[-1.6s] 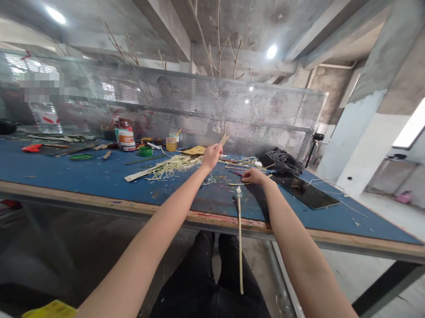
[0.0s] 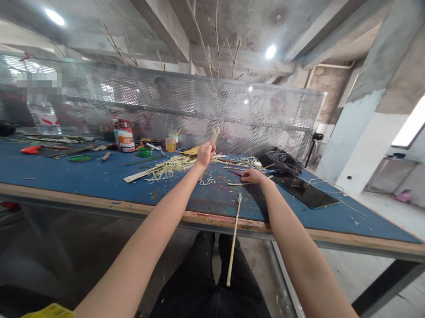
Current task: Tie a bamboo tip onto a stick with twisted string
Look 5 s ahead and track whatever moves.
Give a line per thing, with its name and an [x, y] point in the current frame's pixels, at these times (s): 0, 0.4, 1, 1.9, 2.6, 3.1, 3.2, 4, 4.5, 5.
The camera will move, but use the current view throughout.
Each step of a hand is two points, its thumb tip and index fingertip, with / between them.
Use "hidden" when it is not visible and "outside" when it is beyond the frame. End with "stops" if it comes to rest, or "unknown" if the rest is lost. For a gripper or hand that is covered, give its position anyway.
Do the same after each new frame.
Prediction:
flat bamboo strip: [210, 148] [204, 151] [203, 151] [204, 150] [208, 149] [224, 154] [224, 154] [218, 151] [224, 154] [228, 158]
purple-handled knife: [241, 176] [241, 176] [241, 176] [241, 175] [242, 149] [232, 149] [234, 149] [229, 154] [240, 150] [234, 152]
left hand: [212, 146]/[213, 149] [207, 143]/[207, 147] [206, 145]/[207, 146] [207, 145]/[208, 146] [213, 145]/[212, 149] [230, 146]/[223, 159] [230, 147]/[223, 160] [224, 144]/[218, 158] [231, 149]/[222, 161] [234, 153]/[227, 165]

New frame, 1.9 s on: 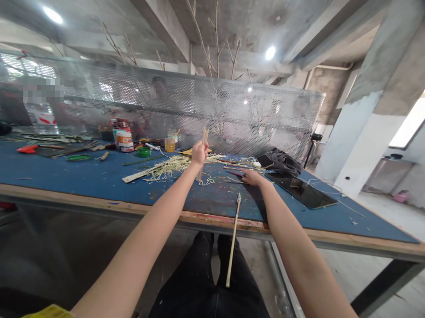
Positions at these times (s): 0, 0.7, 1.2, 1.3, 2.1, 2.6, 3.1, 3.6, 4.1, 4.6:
flat bamboo strip: [203, 150] [207, 149] [223, 155] [223, 155] [217, 151] [223, 154] [227, 158] stops
purple-handled knife: [240, 176] [241, 149] [232, 149] [234, 149] [228, 154] [239, 150] [233, 153] stops
left hand: [207, 145]/[207, 146] [212, 145]/[211, 150] [229, 147]/[223, 159] [230, 147]/[222, 160] [223, 144]/[217, 158] [231, 149]/[221, 161] [233, 153]/[226, 166] stops
right hand: [239, 176]/[239, 173] [242, 154]/[240, 156] [235, 155]/[234, 156] [238, 153]/[237, 155] [228, 158]/[234, 161] [230, 155]/[240, 161] [227, 157]/[237, 158] stops

